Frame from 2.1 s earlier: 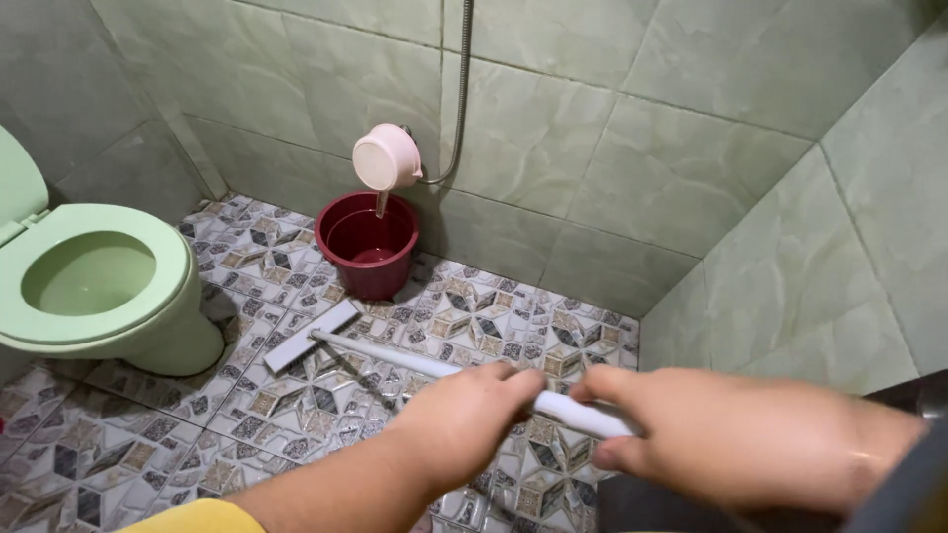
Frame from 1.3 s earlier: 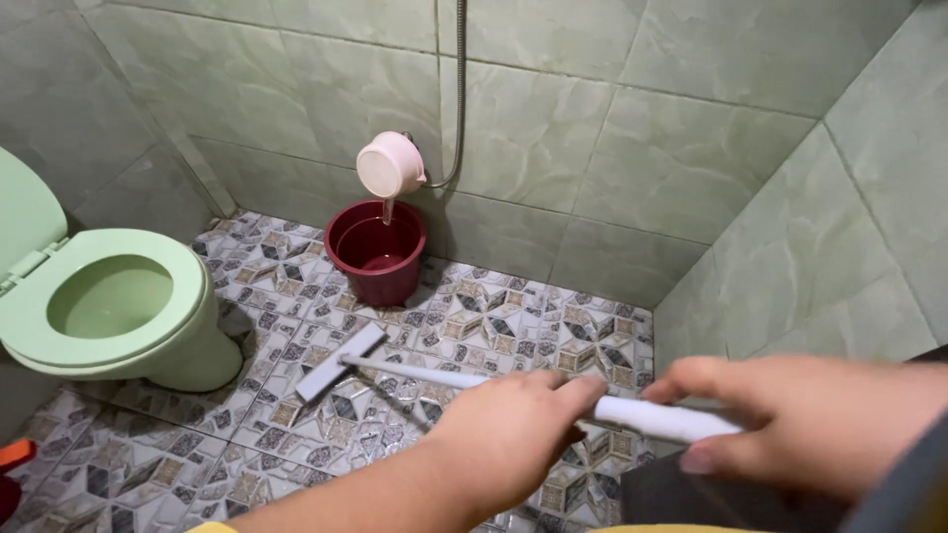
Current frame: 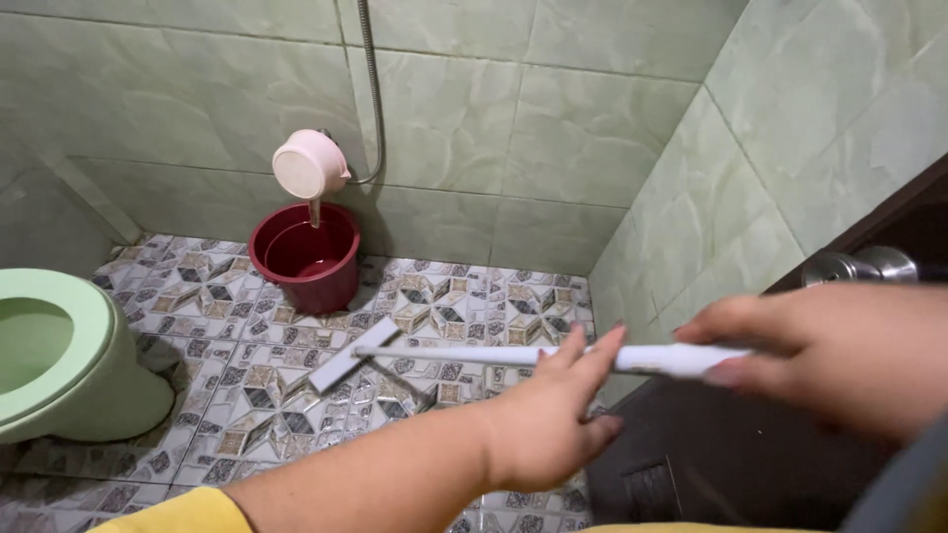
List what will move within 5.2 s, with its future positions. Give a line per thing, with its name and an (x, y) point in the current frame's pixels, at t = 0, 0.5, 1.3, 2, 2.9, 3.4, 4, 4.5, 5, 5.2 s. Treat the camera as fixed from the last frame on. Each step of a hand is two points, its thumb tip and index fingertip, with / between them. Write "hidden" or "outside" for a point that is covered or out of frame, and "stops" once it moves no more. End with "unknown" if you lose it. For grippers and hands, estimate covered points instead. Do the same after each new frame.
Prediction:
white long-handled floor squeegee: (481, 355) (468, 344) (503, 323) (553, 327) (460, 323) (428, 325) (504, 346) (604, 340) (536, 337) (500, 331)
left hand: (617, 426)/(620, 330) (577, 411)/(572, 340) (587, 405)/(598, 340) (626, 434)/(650, 336) (521, 355)/(513, 337) (442, 366)/(436, 354) (528, 390)/(523, 387) (613, 380)/(613, 381) (535, 377)/(535, 385) (515, 381)/(518, 388)
right hand: (715, 375)/(689, 350) (630, 407)/(620, 390) (643, 400)/(617, 397) (696, 387)/(701, 370) (470, 444)/(497, 422) (390, 423)/(445, 408) (505, 431)/(542, 478) (582, 384)/(601, 428) (496, 387)/(506, 426) (476, 386)/(493, 416)

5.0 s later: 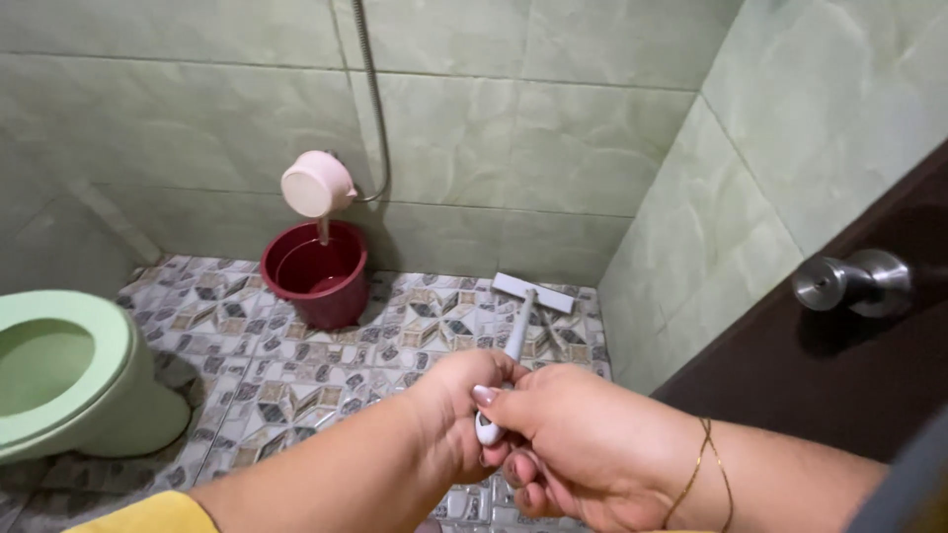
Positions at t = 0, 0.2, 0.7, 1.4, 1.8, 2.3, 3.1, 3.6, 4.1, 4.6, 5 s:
white long-handled floor squeegee: (515, 339) (480, 335) (475, 332) (485, 333) (478, 347) (457, 381) (388, 382) (399, 371) (324, 332) (244, 281) (188, 250)
left hand: (520, 381)/(519, 388) (501, 385)/(502, 392) (541, 366)/(552, 385) (510, 357)/(496, 345) (536, 403)/(557, 365) (590, 410)/(573, 384) (473, 394)/(475, 383) (478, 366)/(479, 356) (409, 348)/(403, 337) (330, 319)/(323, 295) (265, 285)/(270, 264)
right hand: (473, 388)/(482, 425) (454, 387)/(470, 416) (497, 396)/(492, 412) (547, 423)/(550, 415) (635, 445)/(636, 457) (738, 454)/(647, 480) (559, 436)/(563, 440) (578, 380)/(550, 395) (459, 337)/(452, 354) (321, 294)/(321, 305) (248, 272)/(261, 271)

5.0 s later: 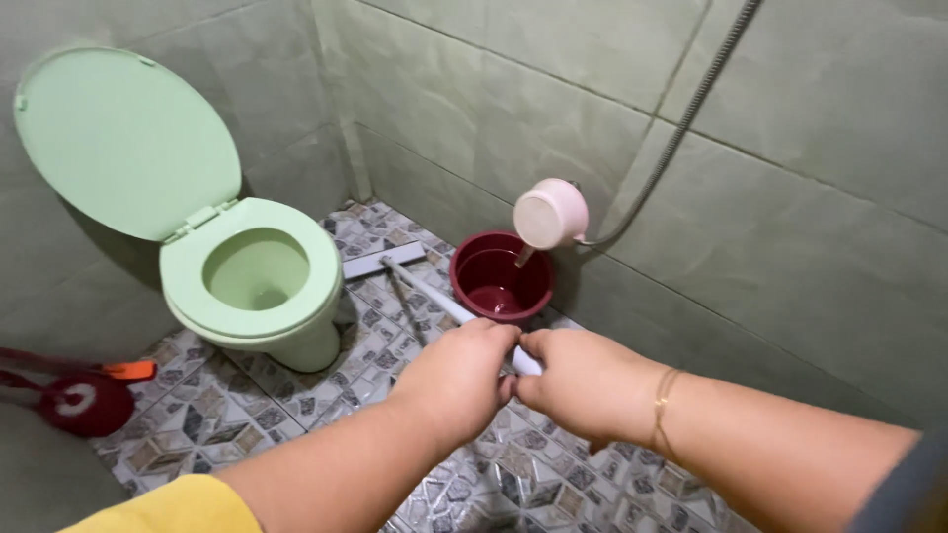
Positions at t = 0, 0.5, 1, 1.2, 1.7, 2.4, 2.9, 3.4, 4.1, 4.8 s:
white long-handled floor squeegee: (450, 308) (441, 282) (471, 307) (490, 310) (513, 336) (555, 381) (518, 398) (527, 436) (378, 469) (377, 473)
left hand: (503, 384)/(515, 354) (505, 352)/(504, 325) (554, 380)/(536, 354) (560, 374)/(560, 363) (603, 409)/(583, 385) (779, 422)/(735, 390) (704, 420)/(667, 390) (764, 424)/(712, 389) (522, 467)/(500, 415) (504, 501)/(512, 440)
right hand: (510, 389)/(514, 378) (531, 351)/(504, 340) (591, 390)/(571, 392) (598, 388)/(581, 386) (654, 425)/(619, 418) (913, 429)/(752, 378) (899, 416)/(735, 377) (903, 413)/(733, 370) (587, 486)/(517, 443) (586, 512)/(515, 443)

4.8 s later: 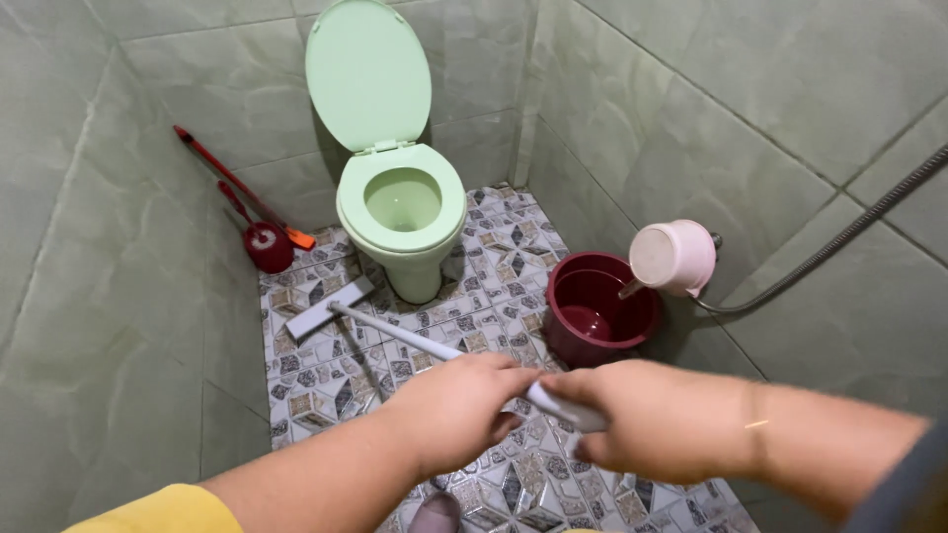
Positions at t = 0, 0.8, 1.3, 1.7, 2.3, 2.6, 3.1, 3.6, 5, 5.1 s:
white long-handled floor squeegee: (430, 346) (426, 348) (413, 342) (499, 351) (508, 365) (456, 352) (526, 367) (707, 392) (552, 300) (546, 301)
left hand: (514, 422)/(542, 382) (511, 410)/(542, 348) (475, 427)/(497, 356) (600, 430)/(619, 343) (594, 448)/(614, 379) (526, 455)/(537, 360) (612, 447)/(601, 360) (850, 525)/(818, 385) (594, 337)/(604, 353) (597, 344)/(620, 366)
right hand: (580, 453)/(545, 383) (591, 428)/(559, 378) (526, 435)/(504, 365) (689, 409)/(632, 350) (678, 444)/(621, 385) (594, 425)/(551, 379) (730, 430)/(659, 388) outside/(933, 378) (588, 369)/(604, 359) (578, 361)/(592, 353)

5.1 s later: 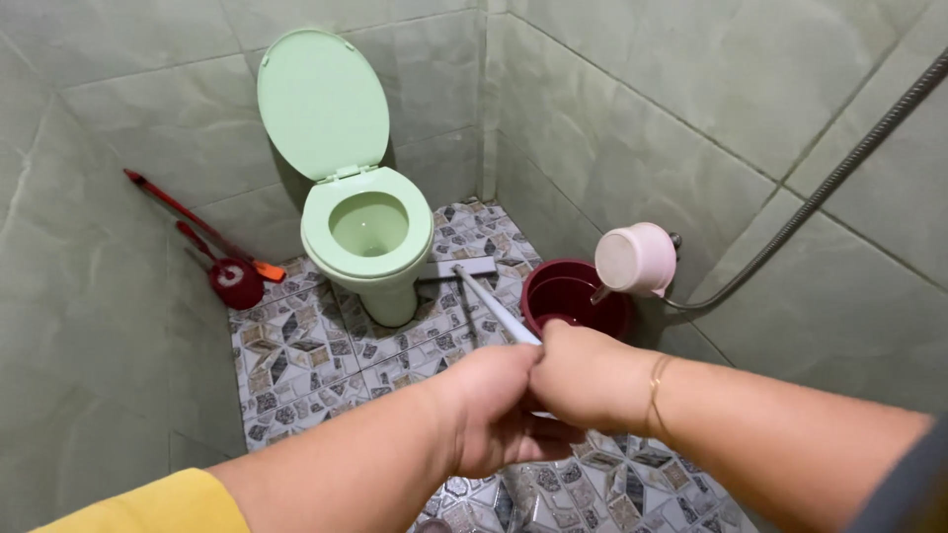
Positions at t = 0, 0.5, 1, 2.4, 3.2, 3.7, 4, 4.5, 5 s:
white long-handled floor squeegee: (504, 317) (481, 322) (467, 289) (446, 309) (444, 256) (421, 200) (444, 167) (490, 139) (482, 161)
left hand: (555, 357)/(581, 377) (525, 371)/(546, 391) (512, 331)/(536, 362) (512, 354)/(537, 377) (504, 301)/(529, 320) (473, 239)/(494, 255) (490, 203)/(512, 216) (535, 169)/(557, 177) (522, 193)/(547, 202)
right hand: (539, 375)/(554, 365) (518, 405)/(515, 378) (485, 353)/(474, 339) (469, 378)/(483, 385) (462, 329)/(448, 311) (433, 259)/(425, 245) (455, 222)/(447, 212) (505, 188)/(502, 175) (496, 214)/(493, 200)

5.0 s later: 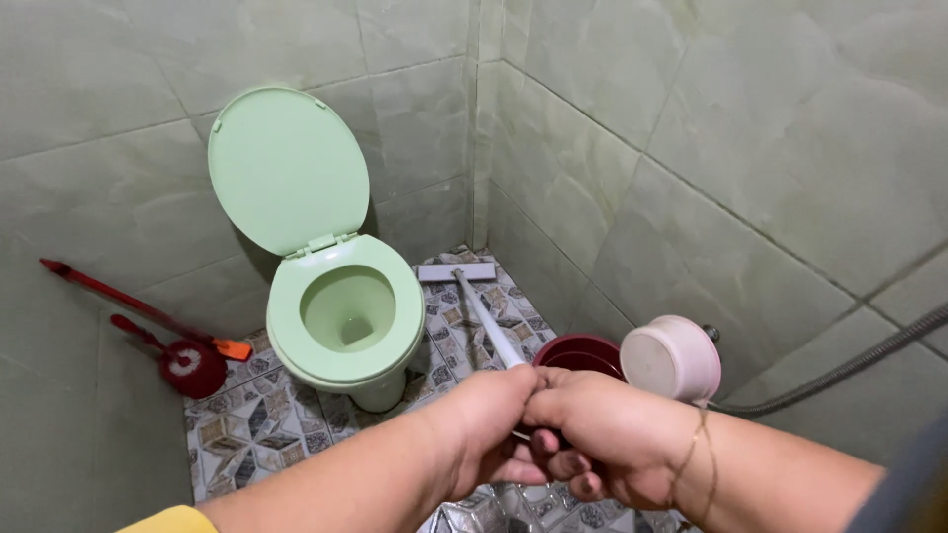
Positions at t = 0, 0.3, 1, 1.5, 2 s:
white long-handled floor squeegee: (498, 338) (474, 423) outside outside outside
left hand: (559, 389)/(594, 400) (538, 486)/(578, 499) outside outside outside
right hand: (525, 424)/(518, 403) outside/(500, 519) outside outside outside

